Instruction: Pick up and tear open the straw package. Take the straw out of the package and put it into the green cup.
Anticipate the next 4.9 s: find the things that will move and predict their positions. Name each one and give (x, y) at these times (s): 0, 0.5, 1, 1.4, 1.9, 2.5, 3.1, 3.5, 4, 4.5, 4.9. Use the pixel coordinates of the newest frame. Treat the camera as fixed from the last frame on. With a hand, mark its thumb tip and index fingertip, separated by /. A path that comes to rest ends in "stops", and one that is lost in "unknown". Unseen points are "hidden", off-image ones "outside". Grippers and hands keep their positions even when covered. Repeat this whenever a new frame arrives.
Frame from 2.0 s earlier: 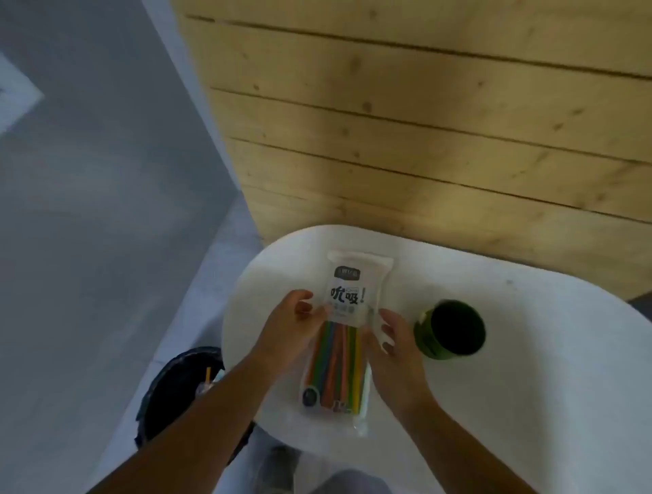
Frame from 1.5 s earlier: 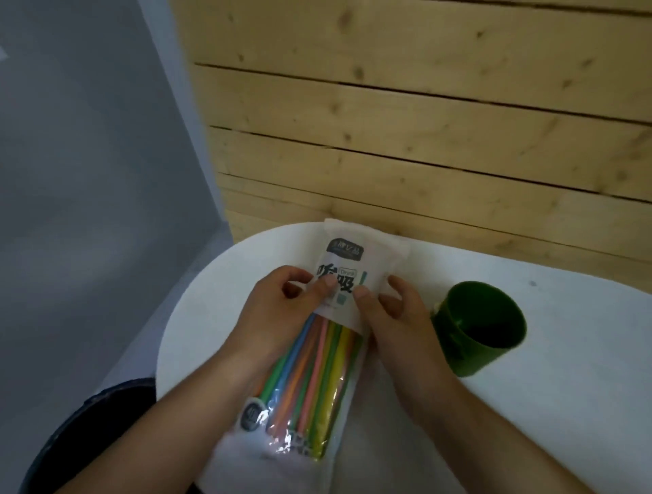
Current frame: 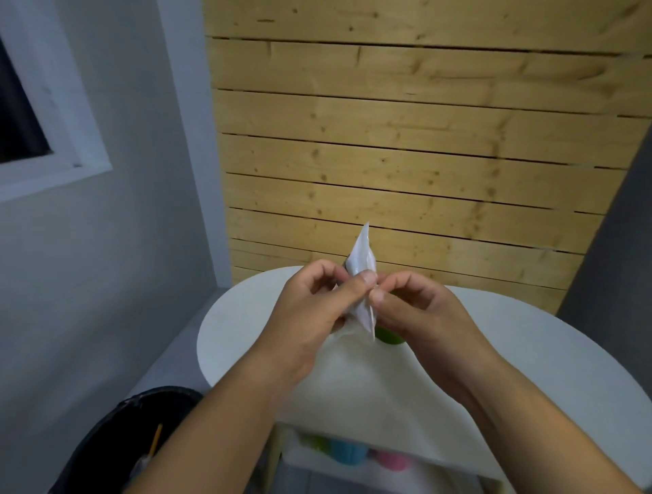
white plastic straw package: (360, 285) (360, 291) (349, 294) (349, 291) (360, 293) (313, 289) (317, 263) (317, 228) (287, 277) (277, 285) (271, 285)
left hand: (376, 278)/(354, 290) (366, 287)/(357, 294) (354, 288)/(361, 293) (340, 285)/(351, 289) (347, 280)/(345, 287) (290, 263)/(326, 262) (348, 260)/(338, 243) (372, 253)/(347, 231) (315, 264)/(314, 258) (304, 268)/(301, 262) (300, 268)/(297, 263)
right hand: (371, 296)/(373, 297) (370, 297)/(364, 309) (355, 298)/(350, 308) (367, 291)/(362, 308) (381, 282)/(376, 292) (390, 289)/(388, 292) (423, 285)/(382, 292) (407, 303)/(380, 298) (409, 274)/(399, 282) (421, 272)/(416, 279) (426, 280)/(427, 281)

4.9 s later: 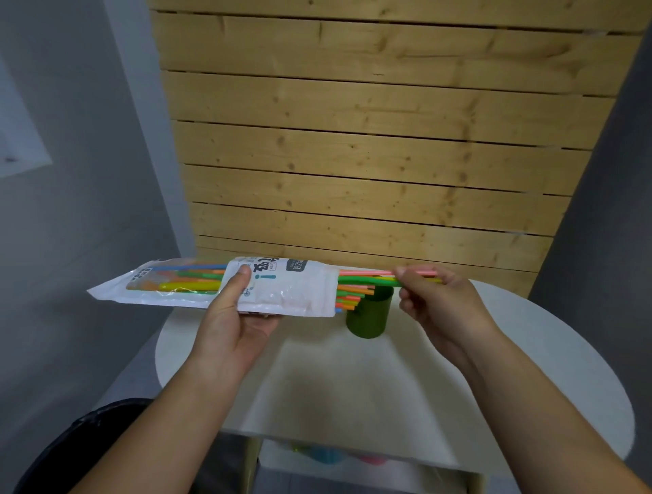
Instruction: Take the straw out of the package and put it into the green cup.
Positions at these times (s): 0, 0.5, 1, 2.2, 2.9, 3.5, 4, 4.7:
white plastic straw package: (224, 285) (229, 289) (223, 290) (235, 297) (238, 296) (238, 292) (232, 290) (228, 293)
bunch of pink, yellow and green straws: (375, 277) (382, 277) (378, 262) (435, 254) (409, 265) stops
bunch of green, orange and pink straws: hidden hidden hidden hidden hidden (371, 293) (376, 288) (392, 272)
left hand: (260, 265)/(258, 260) (264, 268)/(259, 265) (256, 269)/(257, 267) (265, 282)/(268, 278) (271, 279)/(272, 273) (272, 273)/(272, 269) (263, 271)/(261, 269) (261, 273)/(261, 274)
right hand: (395, 271)/(397, 272) (382, 265)/(373, 277) (393, 241)/(376, 258) (450, 231)/(441, 250) (413, 267)/(413, 271) (385, 293)/(384, 290) (394, 280)/(380, 285) (411, 253)/(401, 263)

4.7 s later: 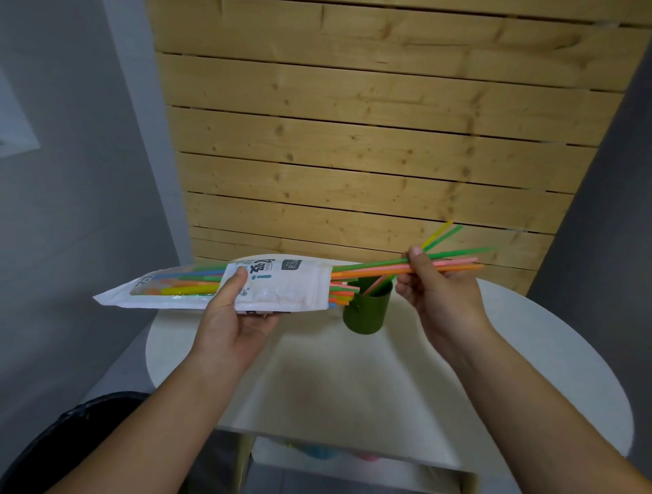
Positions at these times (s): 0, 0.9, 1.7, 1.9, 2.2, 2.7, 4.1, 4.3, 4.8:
bunch of green, orange and pink straws: (392, 267) (488, 257) (465, 257) (454, 256) (423, 265) (407, 261) (416, 254) stops
bunch of orange, pink and green straws: hidden hidden hidden hidden hidden hidden (366, 280) (366, 277) (375, 267)
right hand: (413, 248)/(402, 258) (518, 234)/(515, 241) (476, 233)/(479, 244) (461, 233)/(466, 247) (429, 242)/(435, 250) (410, 261)/(414, 288) (404, 259)/(381, 277) (379, 275)/(365, 296) (406, 248)/(374, 260)

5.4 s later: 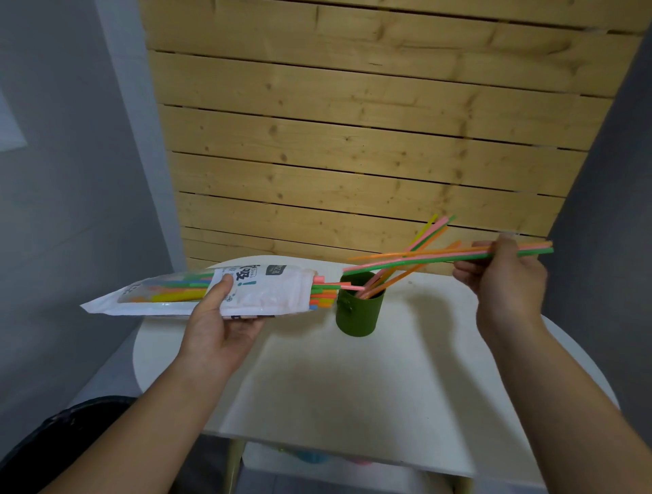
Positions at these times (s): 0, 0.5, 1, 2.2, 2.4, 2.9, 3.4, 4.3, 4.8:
white plastic straw package: (207, 291) (213, 294) (217, 294) (212, 290) (215, 290) (210, 294) (199, 292) (215, 294) (231, 291)
bunch of orange, pink and green straws: (448, 256) (414, 270) (408, 262) (408, 262) (408, 262) hidden hidden hidden hidden
bunch of orange, green and pink straws: hidden hidden hidden (354, 284) (357, 284) (368, 269) (426, 259) (403, 260) (407, 257)
left hand: (243, 272)/(245, 269) (248, 276)/(247, 272) (252, 276)/(252, 270) (247, 271)/(248, 266) (249, 271)/(250, 266) (244, 273)/(246, 269) (236, 271)/(238, 268) (250, 274)/(250, 272) (264, 272)/(266, 266)
right hand: (507, 235)/(473, 246) (420, 247)/(408, 267) (396, 282)/(416, 278) (378, 277)/(357, 294) (360, 277)/(348, 295) (396, 251)/(379, 258) (469, 241)/(445, 251) (409, 257)/(411, 256) (369, 275)/(360, 290)

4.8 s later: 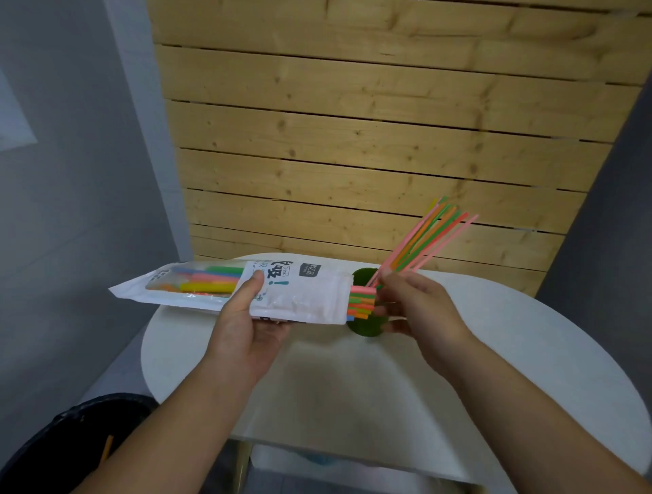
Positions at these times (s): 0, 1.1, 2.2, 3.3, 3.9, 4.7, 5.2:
white plastic straw package: (238, 289) (233, 291) (236, 297) (232, 298) (233, 302) (244, 296) (235, 299)
bunch of thick pink and green straws: hidden (376, 293) (389, 271) (392, 264) (388, 270) (398, 279) (403, 268)
left hand: (272, 269)/(274, 264) (269, 273)/(270, 266) (269, 275)/(270, 269) (264, 275)/(265, 271) (269, 281)/(268, 271) (279, 281)/(279, 271) (271, 282)/(272, 274)
right hand: (382, 273)/(372, 288) (390, 269)/(378, 287) (417, 254)/(398, 263) (422, 243)/(405, 249) (419, 255)/(408, 259) (366, 276)/(370, 280) (387, 266)/(379, 267)

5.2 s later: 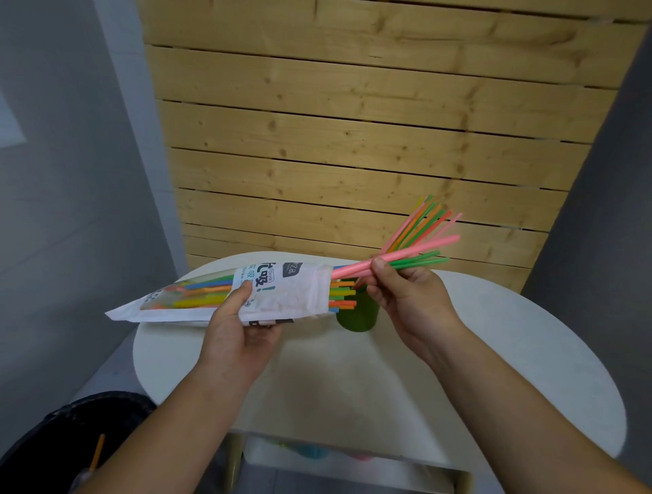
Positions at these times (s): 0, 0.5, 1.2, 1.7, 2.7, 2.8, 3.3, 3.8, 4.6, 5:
white plastic straw package: (226, 295) (215, 300) (230, 303) (206, 300) (198, 297) (200, 298) (226, 292) (227, 289) stops
bunch of thick pink and green straws: (385, 262) (420, 253) (487, 264) (436, 257) (394, 252) (407, 254) stops
blue straw: hidden (339, 266) (356, 276) (331, 268) (334, 271) (336, 273) (365, 282) (373, 284) (380, 287) (380, 288)
left hand: (262, 278)/(262, 270) (249, 280)/(251, 274) (264, 281)/(265, 276) (238, 278)/(241, 273) (233, 278)/(235, 271) (234, 279)/(238, 272) (261, 276)/(263, 266) (262, 273)/(266, 263) (265, 273)/(266, 264) (266, 275)/(270, 266)
right hand: (374, 262)/(366, 263) (434, 242)/(427, 248) (498, 251)/(493, 261) (422, 249)/(423, 256) (394, 265)/(407, 261) (394, 269)/(414, 265) (360, 274)/(352, 286) (355, 279)/(350, 280) (353, 283)/(351, 285) (349, 294)/(345, 288)

